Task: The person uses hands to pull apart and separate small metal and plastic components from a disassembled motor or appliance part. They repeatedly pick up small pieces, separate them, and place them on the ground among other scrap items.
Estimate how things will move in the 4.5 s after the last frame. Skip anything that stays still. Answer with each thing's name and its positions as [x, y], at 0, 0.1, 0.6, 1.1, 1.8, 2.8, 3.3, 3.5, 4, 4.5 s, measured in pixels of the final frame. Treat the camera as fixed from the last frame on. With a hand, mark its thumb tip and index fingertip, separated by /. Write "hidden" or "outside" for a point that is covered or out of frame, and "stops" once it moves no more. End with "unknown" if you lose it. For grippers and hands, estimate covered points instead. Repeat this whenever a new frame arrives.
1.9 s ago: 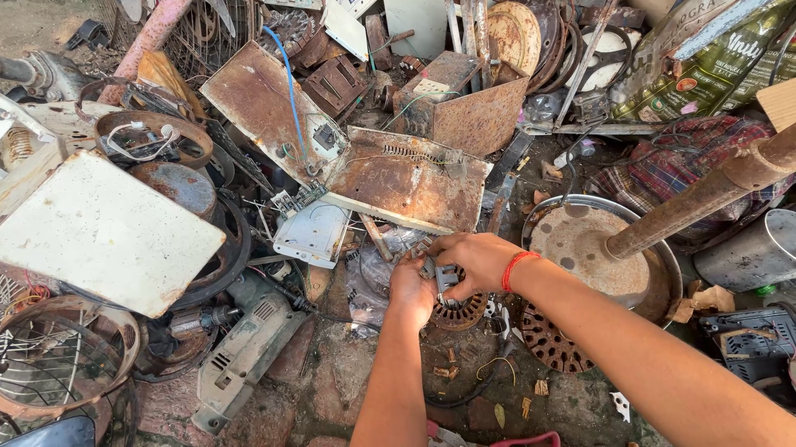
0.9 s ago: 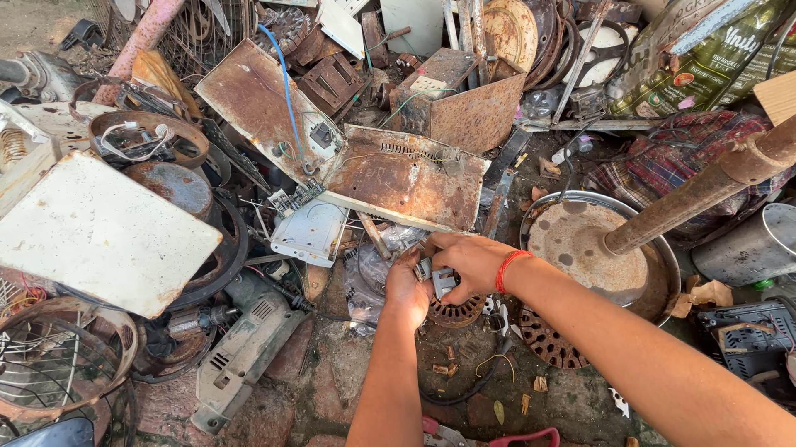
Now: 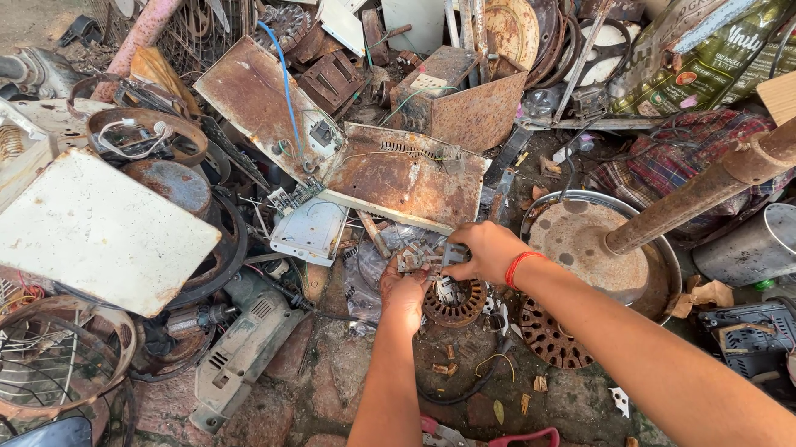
left hand: [427, 267]/[408, 248] [430, 268]/[409, 252] [438, 265]/[424, 244] [409, 249]/[420, 250] [431, 266]/[432, 253] [430, 245]/[435, 240] [425, 244]/[434, 243] [419, 248]/[425, 251] [430, 254]/[436, 257] [432, 253]/[439, 258]
right hand: [446, 277]/[453, 239] [449, 279]/[453, 244] [452, 283]/[449, 247] [460, 282]/[473, 253] [451, 278]/[448, 243] [448, 225]/[453, 232] [443, 244]/[443, 251] [450, 246]/[451, 249] [452, 266]/[460, 250] [449, 277]/[456, 251]

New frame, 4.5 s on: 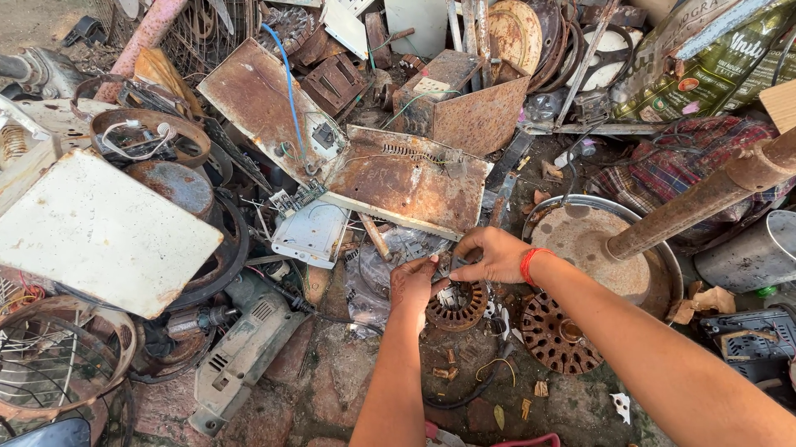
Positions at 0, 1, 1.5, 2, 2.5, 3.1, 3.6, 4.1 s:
stack of grey metal lamination plates: [446, 263] [456, 271] [478, 253] [460, 261] [456, 272] [459, 258] stops
left hand: [434, 256]/[441, 260] [446, 264]/[454, 270] [436, 276]/[441, 249] [435, 277]/[439, 250] [432, 267]/[445, 260] [420, 243]/[450, 250] [425, 238]/[445, 247] [448, 243]/[457, 242]
right hand: [452, 279]/[458, 254] [467, 292]/[443, 253] [478, 279]/[472, 239] [458, 285]/[460, 252] [469, 297]/[460, 263] [453, 281]/[465, 252] [455, 276]/[464, 250] [460, 275]/[474, 252]

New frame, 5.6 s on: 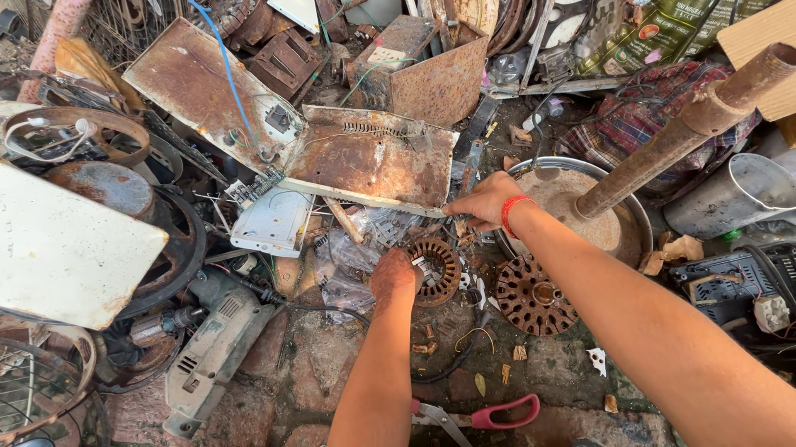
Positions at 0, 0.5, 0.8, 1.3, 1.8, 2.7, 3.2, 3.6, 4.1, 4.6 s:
left hand: [413, 263]/[405, 260] [428, 270]/[418, 261] [424, 272]/[415, 259] [419, 266]/[416, 253] [416, 268]/[426, 263] [413, 232]/[424, 233] [411, 231]/[419, 232] [407, 244]/[402, 234] [389, 204]/[428, 224] [394, 204]/[431, 225]
right hand: [448, 210]/[464, 210] [455, 208]/[473, 207] [458, 204]/[475, 210] [455, 208]/[474, 208] [452, 211]/[471, 211] [435, 236]/[454, 209] [420, 244]/[433, 207] [426, 245]/[437, 207] [424, 258]/[423, 224] [423, 258]/[416, 226]

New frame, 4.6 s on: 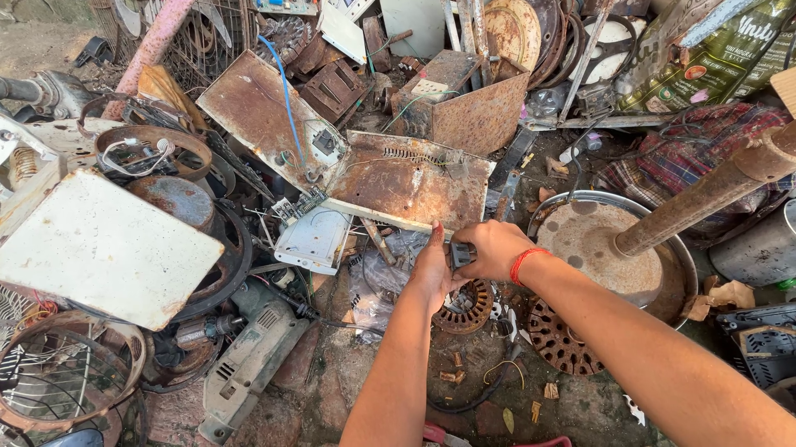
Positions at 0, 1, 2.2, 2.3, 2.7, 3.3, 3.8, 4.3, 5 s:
left hand: [434, 224]/[468, 247] [446, 235]/[446, 240] [448, 240]/[451, 241] [447, 242]/[451, 242] [448, 242]/[453, 244] [415, 234]/[443, 245] [431, 251]/[434, 254] [419, 226]/[450, 246] [445, 213]/[463, 236]
right hand: [462, 279]/[455, 247] [452, 268]/[441, 237] [456, 269]/[440, 237] [456, 272]/[439, 240] [454, 276]/[437, 234] [458, 269]/[448, 239] [456, 269]/[451, 231] [459, 284]/[447, 255] [461, 284]/[466, 251]

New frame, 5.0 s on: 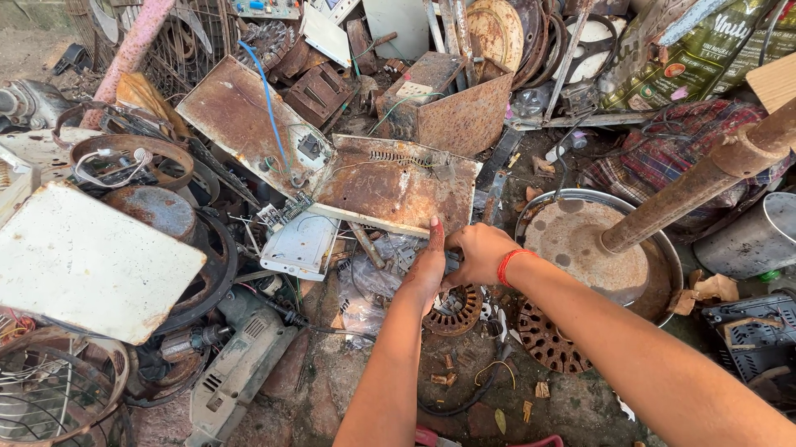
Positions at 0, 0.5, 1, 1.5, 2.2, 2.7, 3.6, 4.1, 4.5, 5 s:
stack of grey metal lamination plates: [451, 260] [463, 256] [470, 238] [462, 216] [462, 230] [466, 232] [438, 219] [442, 201] [468, 192] [483, 205]
left hand: [432, 218]/[452, 240] [437, 215]/[464, 237] [457, 182]/[430, 204] [408, 248]/[415, 248] [396, 267]/[402, 265] [413, 256]/[410, 263] [433, 217]/[435, 219] [437, 193]/[436, 200] [464, 182]/[461, 188] [485, 195]/[474, 187]
right hand: [450, 289]/[454, 256] [469, 281]/[455, 247] [465, 263]/[461, 225] [466, 234]/[456, 206] [464, 248]/[459, 215] [461, 254]/[458, 213] [438, 241]/[435, 199] [432, 225]/[437, 185] [461, 213]/[459, 171] [482, 226]/[478, 185]

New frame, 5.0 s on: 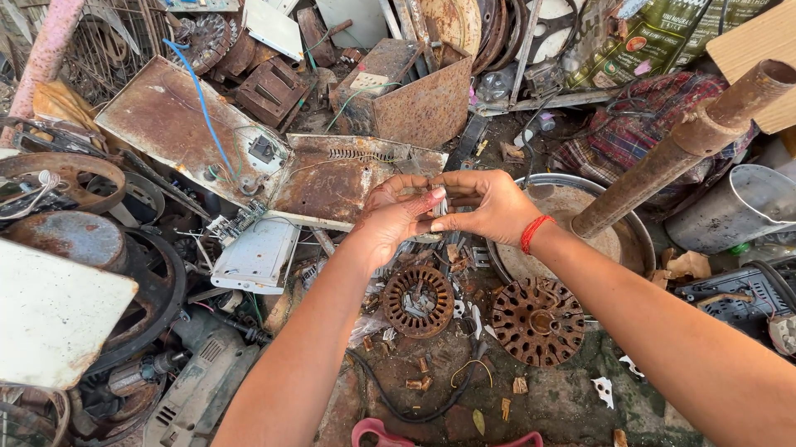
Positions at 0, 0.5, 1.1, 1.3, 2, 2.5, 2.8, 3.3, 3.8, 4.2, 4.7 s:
stack of grey metal lamination plates: [439, 204] [420, 209] [415, 223] [426, 227] [435, 222] [417, 231] [411, 223] [432, 207] [502, 203] [493, 199] [496, 209]
small notched metal plate: hidden hidden hidden hidden [375, 269] [400, 231] hidden hidden hidden hidden hidden
thin E-shaped metal plate: [480, 257] [480, 257] [480, 257] [480, 257] [480, 257] [480, 257] [480, 257] [480, 257] [480, 257] [477, 250] [472, 241]
left hand: [440, 193]/[430, 184] [414, 186]/[413, 181] [384, 253]/[378, 252] [352, 273]/[365, 261] [367, 277]/[367, 264] [393, 237]/[399, 236] [400, 226]/[405, 228] [423, 208]/[432, 207] [469, 253]/[469, 239] [472, 258]/[471, 242] [470, 244]/[465, 241]
right hand: [437, 227]/[432, 183] [422, 235]/[407, 186] [417, 244]/[404, 207] [428, 248]/[414, 206] [437, 243]/[429, 202] [420, 254]/[409, 212] [412, 247]/[400, 199] [433, 233]/[422, 182] [497, 224]/[492, 184] [493, 220]/[490, 183] [493, 227]/[490, 189]

